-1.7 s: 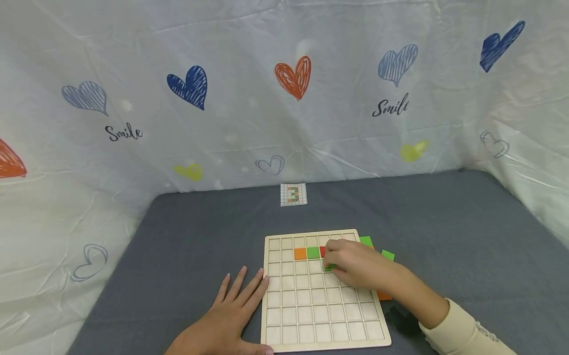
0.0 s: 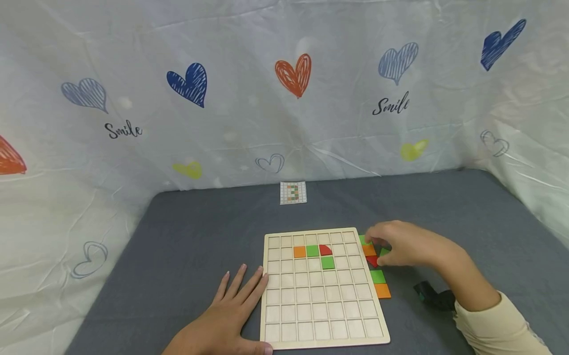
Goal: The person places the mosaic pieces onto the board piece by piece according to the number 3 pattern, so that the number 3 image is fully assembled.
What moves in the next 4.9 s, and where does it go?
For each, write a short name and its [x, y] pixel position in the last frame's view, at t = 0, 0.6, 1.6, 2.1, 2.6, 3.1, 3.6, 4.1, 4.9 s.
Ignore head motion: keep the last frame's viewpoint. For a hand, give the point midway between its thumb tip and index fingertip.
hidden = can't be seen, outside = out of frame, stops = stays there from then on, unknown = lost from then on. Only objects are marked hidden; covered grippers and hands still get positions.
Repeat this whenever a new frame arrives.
orange square tile: [369, 250] [369, 250] [369, 251] [370, 253] [368, 255] [359, 265] [347, 272] [339, 275] [332, 277]
right hand: [371, 258] [376, 261] [374, 254] [374, 256] [371, 257] [362, 268] [353, 274] [344, 277] [338, 277]

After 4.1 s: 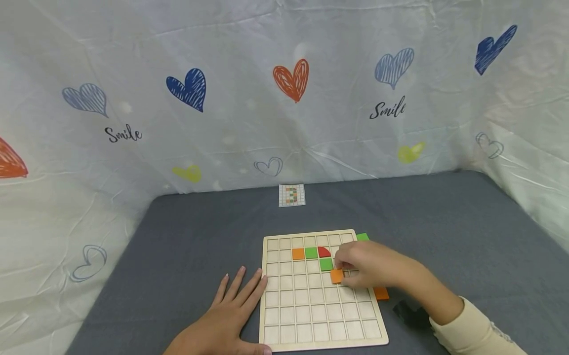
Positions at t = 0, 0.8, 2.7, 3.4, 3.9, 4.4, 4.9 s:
right hand: [342, 278] [336, 279] [328, 286] [361, 247] [363, 249] [363, 245] [356, 250]

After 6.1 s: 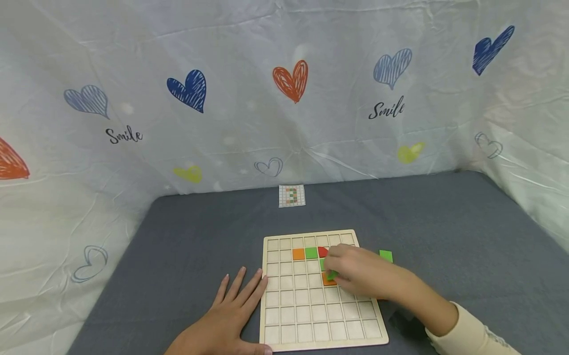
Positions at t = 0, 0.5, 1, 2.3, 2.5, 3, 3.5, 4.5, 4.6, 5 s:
green square tile: [333, 275] [324, 282] [318, 279] stops
green square tile: [386, 256] [386, 256] [386, 256] hidden hidden [388, 259] [383, 263] [367, 285] [365, 286] [360, 289]
right hand: [332, 278] [325, 284] [325, 286] [337, 275] [348, 267] [382, 264] [378, 266] [364, 288] [363, 288] [358, 293]

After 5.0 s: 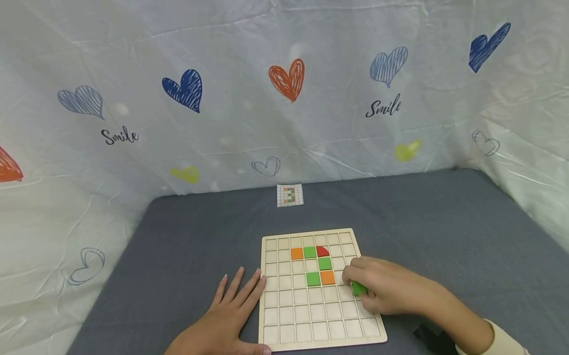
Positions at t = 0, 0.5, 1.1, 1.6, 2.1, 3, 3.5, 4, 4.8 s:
green square tile: [358, 288] [352, 290] [344, 293] [334, 295] [331, 294] stops
red quarter-circle tile: [369, 263] [369, 263] [369, 263] [369, 263] [369, 263] [367, 261] [374, 266] [381, 270] [382, 272]
right hand: [356, 291] [352, 293] [346, 294] [336, 299] [331, 300] [368, 271] [375, 269] [383, 279] [380, 274]

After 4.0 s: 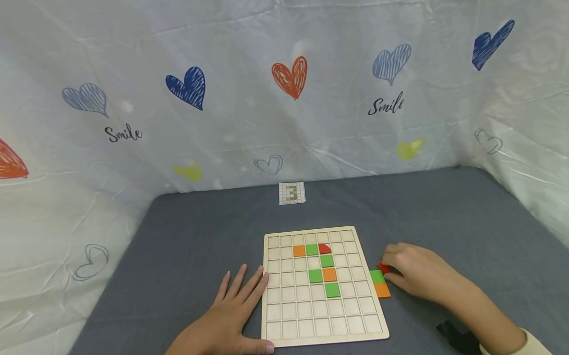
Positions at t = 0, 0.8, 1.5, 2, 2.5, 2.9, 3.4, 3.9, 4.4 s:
red quarter-circle tile: [383, 267] [385, 269] [379, 276] [358, 300] [340, 314] [339, 312] [334, 311] hidden hidden
right hand: [385, 276] [382, 272] [379, 282] [362, 302] [338, 317] stops

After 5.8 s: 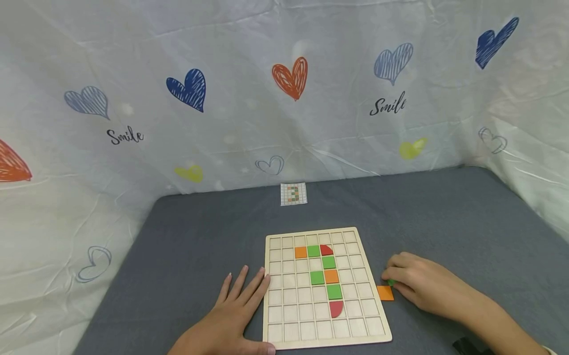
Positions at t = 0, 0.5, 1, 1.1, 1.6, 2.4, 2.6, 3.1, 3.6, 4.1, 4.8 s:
green square tile: [391, 283] [391, 282] [381, 284] [376, 287] [343, 314] [318, 311] stops
right hand: [385, 286] [386, 283] [376, 285] [373, 289] [343, 312] [323, 321] [325, 319] [344, 321] [385, 308] [380, 301] [379, 297]

